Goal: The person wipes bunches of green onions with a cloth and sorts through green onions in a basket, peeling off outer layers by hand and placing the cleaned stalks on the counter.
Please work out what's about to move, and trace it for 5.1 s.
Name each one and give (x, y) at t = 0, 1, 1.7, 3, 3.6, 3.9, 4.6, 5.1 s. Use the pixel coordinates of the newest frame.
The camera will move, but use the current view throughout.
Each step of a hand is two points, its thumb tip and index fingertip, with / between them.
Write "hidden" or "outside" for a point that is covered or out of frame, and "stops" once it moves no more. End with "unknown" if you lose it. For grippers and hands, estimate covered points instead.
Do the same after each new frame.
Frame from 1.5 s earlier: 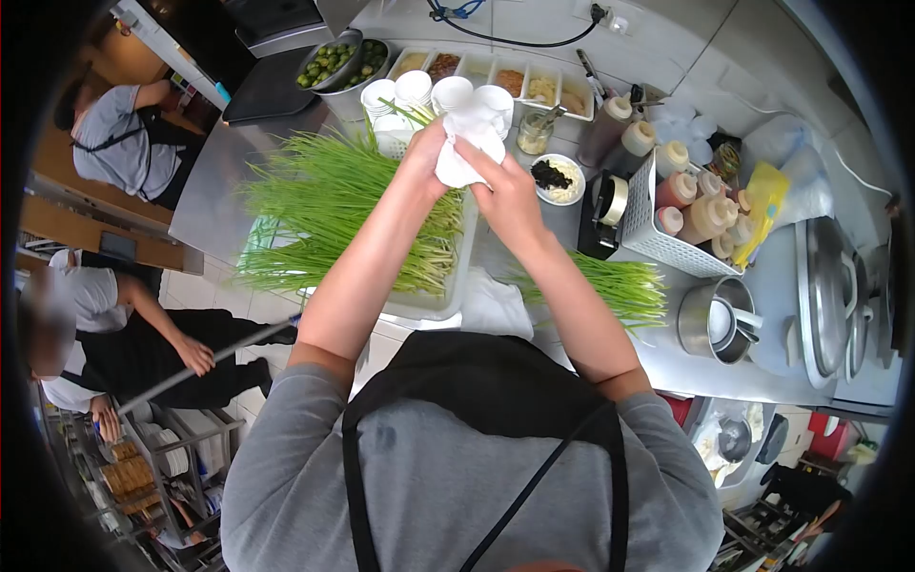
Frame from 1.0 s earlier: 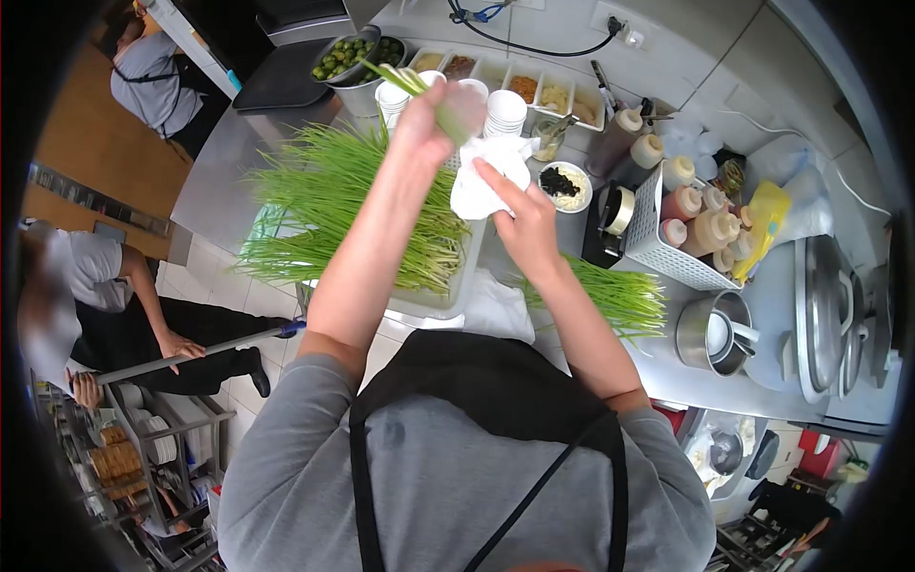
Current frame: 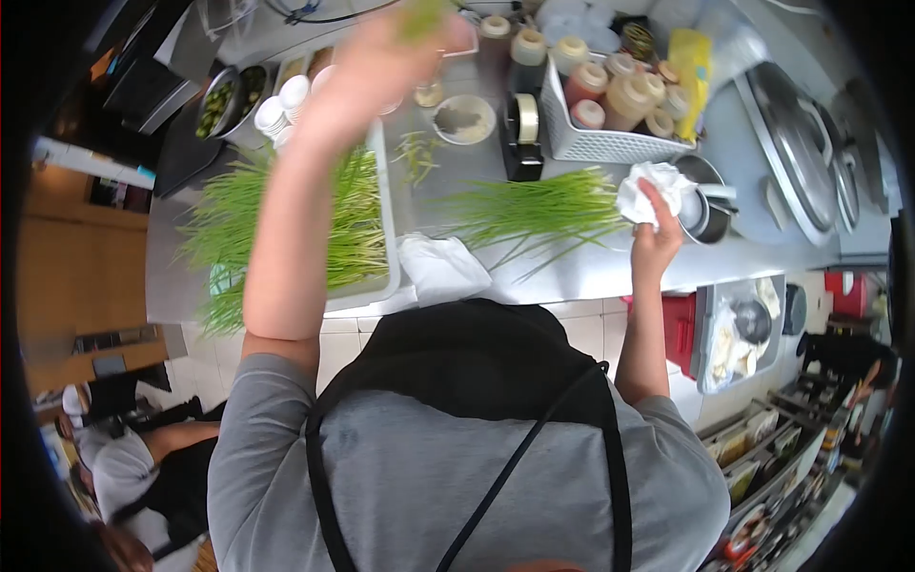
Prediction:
white wiping cloth: (650, 194) (678, 303) (565, 216) (291, 231) stops
bunch of green onions: (422, 20) (550, 197) hidden hidden hidden hidden hidden hidden
left hand: (460, 33)/(455, 39) (584, 198)/(601, 176) (548, 256)/(567, 231) (293, 267)/(293, 264) (272, 256)/(279, 253) (291, 259)/(302, 254) (285, 256)/(284, 245) (300, 255)/(297, 246)
right hand: (646, 227)/(644, 185) (663, 326)/(669, 295) (584, 218)/(557, 216) (358, 230)/(352, 189) (305, 251)/(305, 242) (296, 244)/(302, 239) (308, 231)/(311, 222) (308, 235)/(309, 233)

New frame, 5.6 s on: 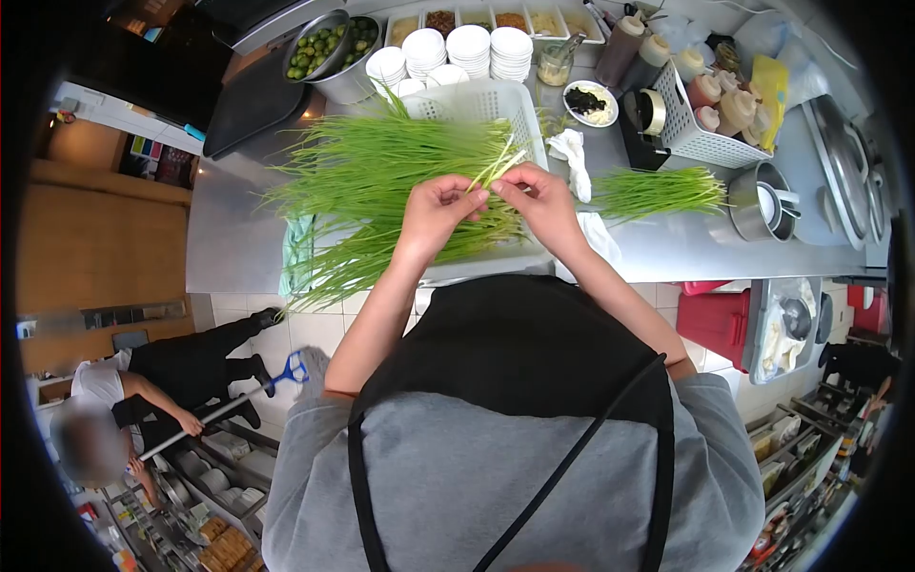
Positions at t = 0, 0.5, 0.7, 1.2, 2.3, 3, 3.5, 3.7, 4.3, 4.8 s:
bunch of green onions: (470, 190) (461, 189) (455, 189) (472, 190) hidden (427, 139) (435, 127) (450, 109) (459, 121) (442, 119)
left hand: (480, 190)/(482, 193) (471, 191)/(473, 197) (462, 191)/(464, 197) (484, 192)/(485, 191) unknown
right hand: (500, 187)/(500, 187) (520, 171)/(514, 170) (545, 155)/(539, 156) (534, 153)/(530, 156) (541, 116)/(539, 110) (561, 71)/(549, 66) (612, 60)/(606, 52) (530, 100)/(531, 92) (560, 51)/(556, 50) (485, 153)/(487, 153)

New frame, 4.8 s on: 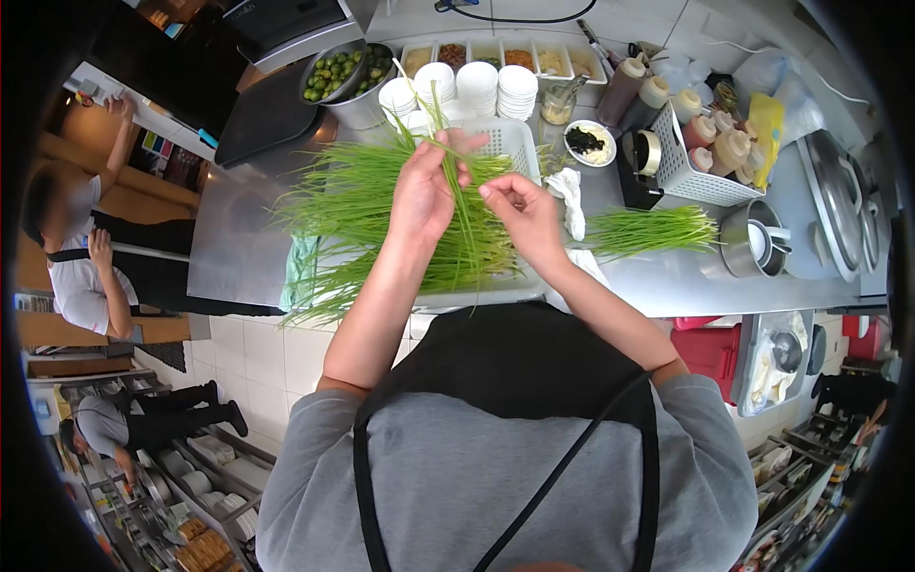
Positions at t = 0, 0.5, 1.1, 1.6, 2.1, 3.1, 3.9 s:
bunch of green onions: (448, 160) (428, 158) (380, 167) (418, 163) (455, 166) (443, 172) (382, 175)
left hand: (440, 136)/(459, 133) (431, 144)/(443, 136) (389, 156)/(403, 153) (431, 167)/(436, 169) (476, 171)/(481, 175) (457, 174)/(466, 169) (395, 166)/(409, 170)
right hand: (485, 194)/(486, 193) (475, 221)/(474, 221) (585, 129)/(594, 120) (528, 172)/(529, 165) (533, 163)/(528, 144) (516, 154)/(504, 157) (510, 210)/(517, 200)

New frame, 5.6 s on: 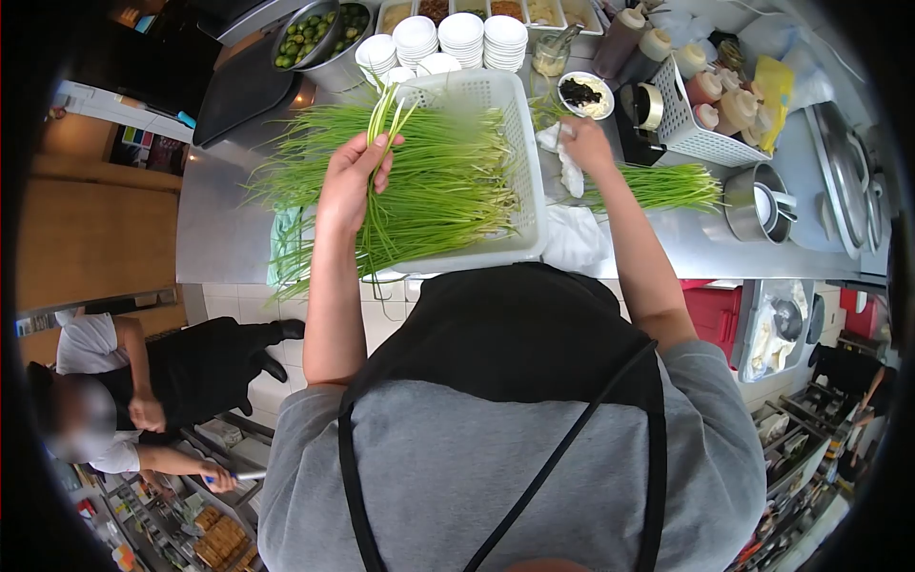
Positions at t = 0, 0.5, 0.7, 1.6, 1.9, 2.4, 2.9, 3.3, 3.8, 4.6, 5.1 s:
bunch of green onions: (375, 144) (381, 144) (379, 141) (382, 161) (395, 155) (387, 151) (410, 154) (425, 149) (417, 148) (431, 143) (412, 147)
left hand: (384, 136)/(401, 142) (391, 135)/(406, 141) (391, 133)/(405, 140) (409, 170)/(403, 168) (426, 159)/(419, 157) (418, 156)/(411, 151) (447, 159)/(437, 154) (459, 150)/(455, 146) (448, 147)/(446, 147) (456, 144)/(455, 151) (438, 145)/(440, 152)
right hand: (565, 138)/(563, 125) (486, 166)/(496, 156) (461, 217)/(466, 201) (466, 154)/(462, 149) (487, 129)/(482, 140) (506, 125)/(497, 127) (475, 129)/(476, 113) (466, 137)/(470, 132) (470, 138)/(473, 134) (515, 97)/(525, 94) (494, 191)/(492, 185)

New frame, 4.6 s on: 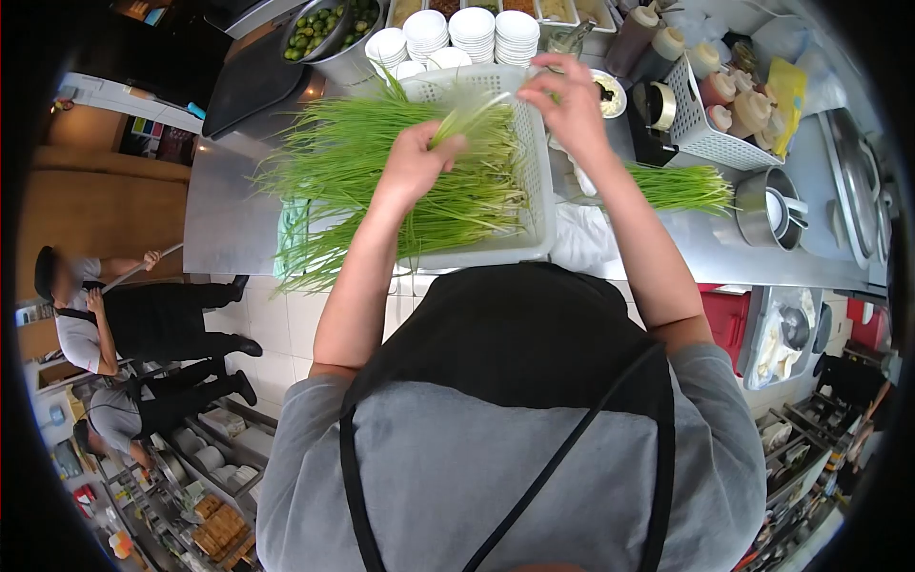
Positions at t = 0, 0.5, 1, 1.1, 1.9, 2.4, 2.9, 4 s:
bunch of green onions: (439, 137) (419, 141) (424, 143) (379, 134) (419, 153) (405, 148) (399, 129) (397, 129)
left hand: (464, 139)/(463, 146) (445, 139)/(447, 146) (444, 149)/(437, 150) (405, 135)/(405, 139) (441, 161)/(439, 155) (428, 156)/(425, 150) (430, 138)/(421, 129) (424, 128)/(420, 128)
right hand: (525, 93)/(536, 89) (502, 188)/(501, 182) (500, 134)/(494, 133) (499, 158)/(495, 155) (495, 185)/(489, 179) (494, 133)/(488, 126) (474, 107)/(475, 115) (495, 155)/(507, 151)

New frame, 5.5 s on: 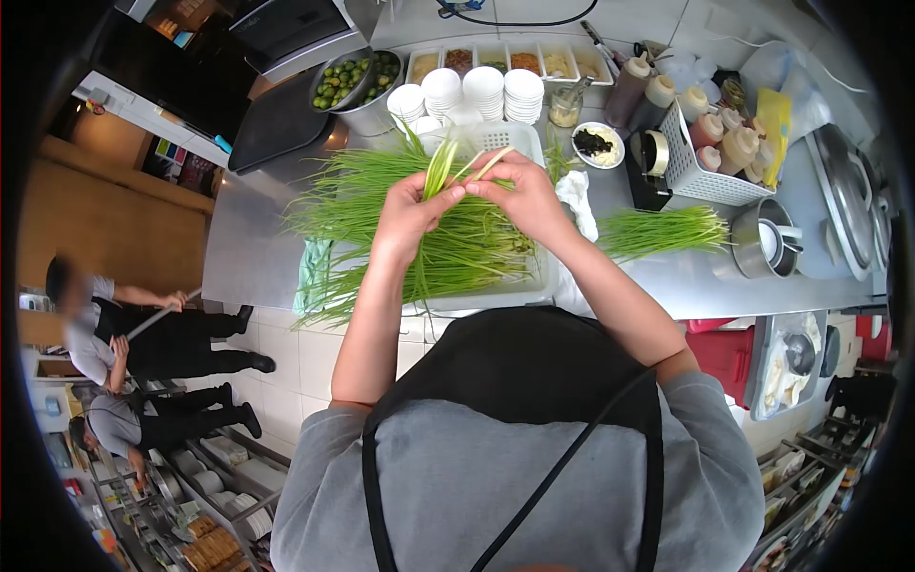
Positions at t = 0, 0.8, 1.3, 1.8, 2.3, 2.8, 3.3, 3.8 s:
bunch of green onions: (433, 186) (418, 191) (455, 189) (421, 179) (392, 176) (447, 178) (443, 184) (423, 187)
left hand: (457, 192)/(454, 186) (442, 190)/(439, 195) (475, 189)/(476, 196) (437, 179)/(443, 188) (410, 169)/(416, 175) (469, 179)/(472, 175) (465, 186)/(464, 189) (445, 186)/(444, 192)
right hand: (472, 189)/(477, 183) (519, 149)/(519, 146) (513, 149)/(516, 148) (554, 133)/(556, 129) (494, 190)/(490, 184) (479, 161)/(470, 164) (489, 153)/(489, 159) (548, 149)/(565, 144)

